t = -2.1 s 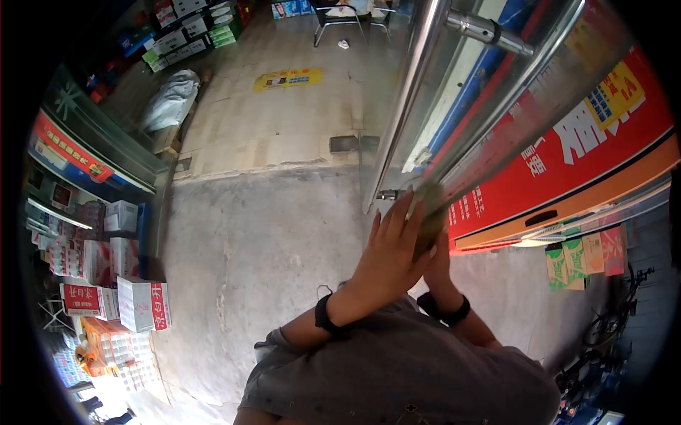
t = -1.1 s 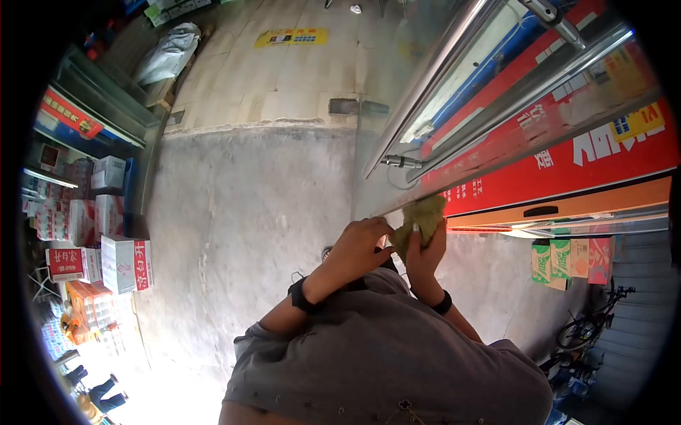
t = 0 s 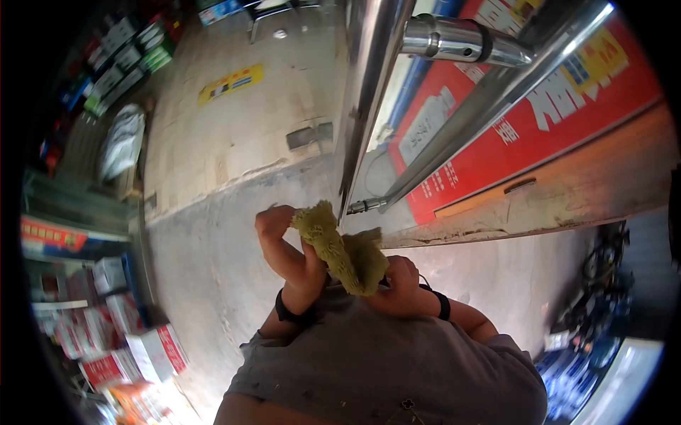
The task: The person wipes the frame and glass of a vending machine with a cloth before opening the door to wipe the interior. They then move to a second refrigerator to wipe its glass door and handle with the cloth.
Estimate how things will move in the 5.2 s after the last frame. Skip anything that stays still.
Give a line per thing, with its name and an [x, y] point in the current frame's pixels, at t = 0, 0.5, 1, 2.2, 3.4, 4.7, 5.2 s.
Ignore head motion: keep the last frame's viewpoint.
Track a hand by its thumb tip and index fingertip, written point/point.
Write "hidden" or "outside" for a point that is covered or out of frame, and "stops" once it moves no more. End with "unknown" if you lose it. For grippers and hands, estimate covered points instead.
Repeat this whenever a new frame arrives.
green cloth: [343, 253] [350, 181] [345, 175] [340, 188] [333, 220] [332, 214] [339, 225]
left hand: [309, 226]/[295, 217] [332, 135]/[332, 112] [335, 190]/[336, 157] [333, 184]/[340, 174] [331, 222]/[328, 212] [331, 211]/[333, 191] [329, 217]/[331, 206]
right hand: [359, 279]/[372, 270] [340, 222]/[405, 206] [344, 211]/[358, 190] [329, 219]/[324, 199] [339, 241]/[343, 244] [326, 234]/[363, 205] [347, 241]/[353, 238]

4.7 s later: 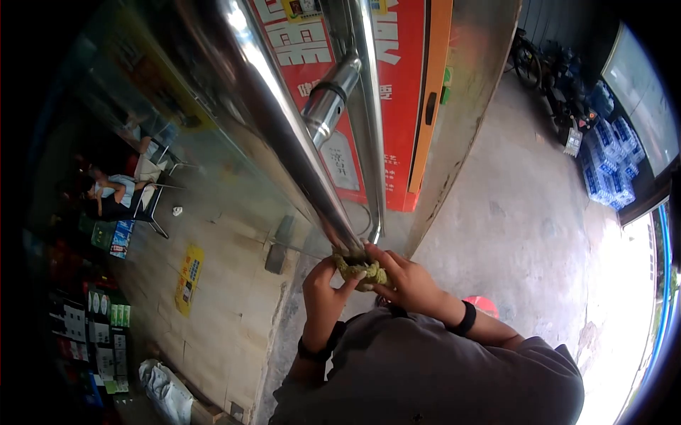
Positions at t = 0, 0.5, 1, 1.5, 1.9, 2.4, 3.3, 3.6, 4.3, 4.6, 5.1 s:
green cloth: [362, 272] [372, 274] [348, 256] [341, 250] [350, 256] [355, 260] [379, 275] [394, 257] [343, 247] [346, 252] [380, 256]
left hand: [359, 272]/[345, 260] [361, 277]/[353, 270] [363, 272]/[334, 239] [348, 259]/[342, 239] [357, 266]/[353, 253] [357, 274]/[355, 258] [363, 276]/[357, 255] [374, 269]/[363, 261] [357, 275]/[337, 246] [335, 260]/[334, 239] [350, 273]/[353, 257]
right hand: [374, 286]/[371, 245] [388, 276]/[389, 269] [374, 287]/[351, 276] [352, 277]/[338, 263] [361, 281]/[345, 270] [376, 289]/[354, 278] [405, 271]/[399, 262] [417, 259]/[403, 245] [376, 265]/[373, 261] [375, 268]/[372, 262] [389, 276]/[378, 261]

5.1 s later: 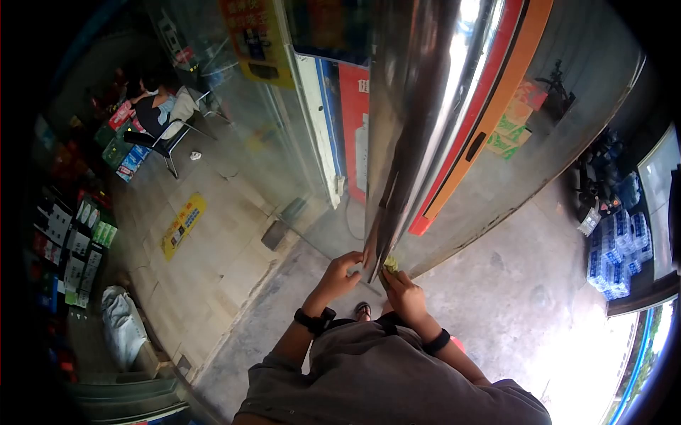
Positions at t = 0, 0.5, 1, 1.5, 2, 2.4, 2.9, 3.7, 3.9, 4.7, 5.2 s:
green cloth: [389, 267] [387, 265] [436, 282] [467, 240] [438, 260] [429, 269] [409, 270] [397, 279] [401, 279] [369, 317] outside
left hand: [356, 274]/[365, 260] [374, 286]/[369, 257] [391, 307]/[370, 281] [455, 257]/[446, 233] [437, 276]/[421, 255] [432, 287]/[412, 263] [422, 287]/[403, 263] [416, 286]/[399, 270] [418, 291]/[400, 274] [394, 320]/[391, 321] outside
right hand: [391, 288]/[386, 271] [397, 287]/[387, 271] [453, 289]/[434, 273] [496, 225]/[496, 219] [467, 258]/[460, 248] [454, 273]/[448, 254] [440, 291]/[421, 277] [422, 297]/[404, 286] [429, 303]/[409, 289] [391, 331]/[382, 323] outside

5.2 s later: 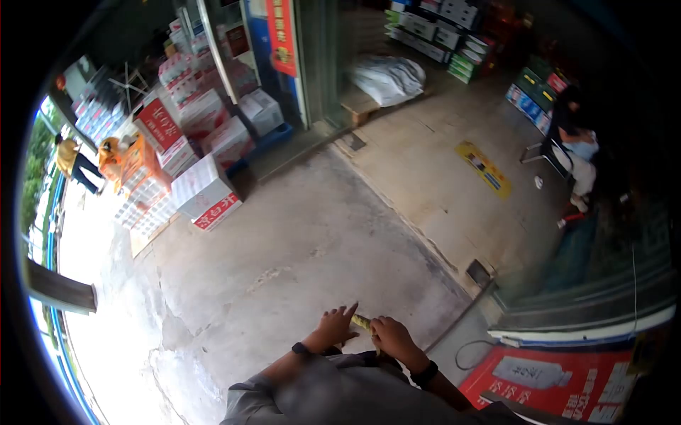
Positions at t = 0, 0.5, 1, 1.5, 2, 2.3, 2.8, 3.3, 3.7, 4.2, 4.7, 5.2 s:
green cloth: [363, 322] [299, 239] [289, 122] [271, 81] [238, 39] [239, 30] [274, 14] [276, 21] [277, 37] [303, 16] stops
left hand: [359, 334]/[356, 307] [285, 248]/[286, 246] [282, 134]/[282, 126] [259, 91]/[257, 81] [237, 46]/[233, 40] [239, 35]/[234, 30] [272, 14]/[270, 8] [277, 23]/[272, 19] [278, 36]/[272, 34] [303, 15]/[298, 11] outside outside
right hand: [371, 336]/[375, 329] [314, 239]/[307, 233] [295, 122]/[300, 133] [277, 79]/[274, 86] [245, 36]/[242, 42] [245, 27]/[243, 34] [283, 20]/[280, 13] [283, 21]/[279, 24] [281, 39]/[280, 42] [308, 18]/[309, 23] [309, 21]/[309, 26] [308, 16]/[306, 20]

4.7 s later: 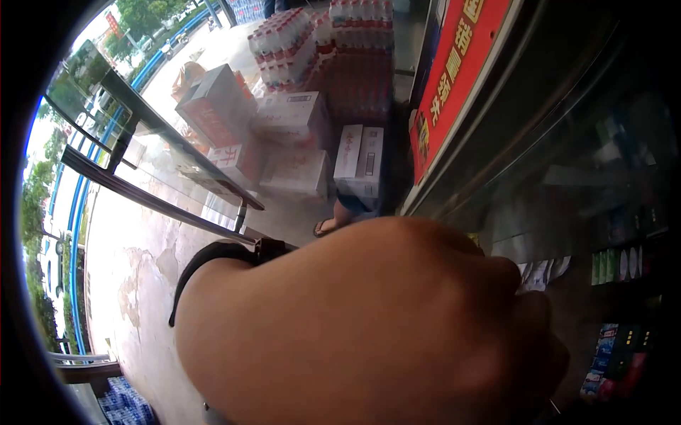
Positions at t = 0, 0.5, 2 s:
left hand: [483, 349]/[516, 323] [488, 374]/[506, 357] outside
right hand: [446, 245]/[436, 252] [452, 238]/[442, 236] [448, 240]/[440, 239]

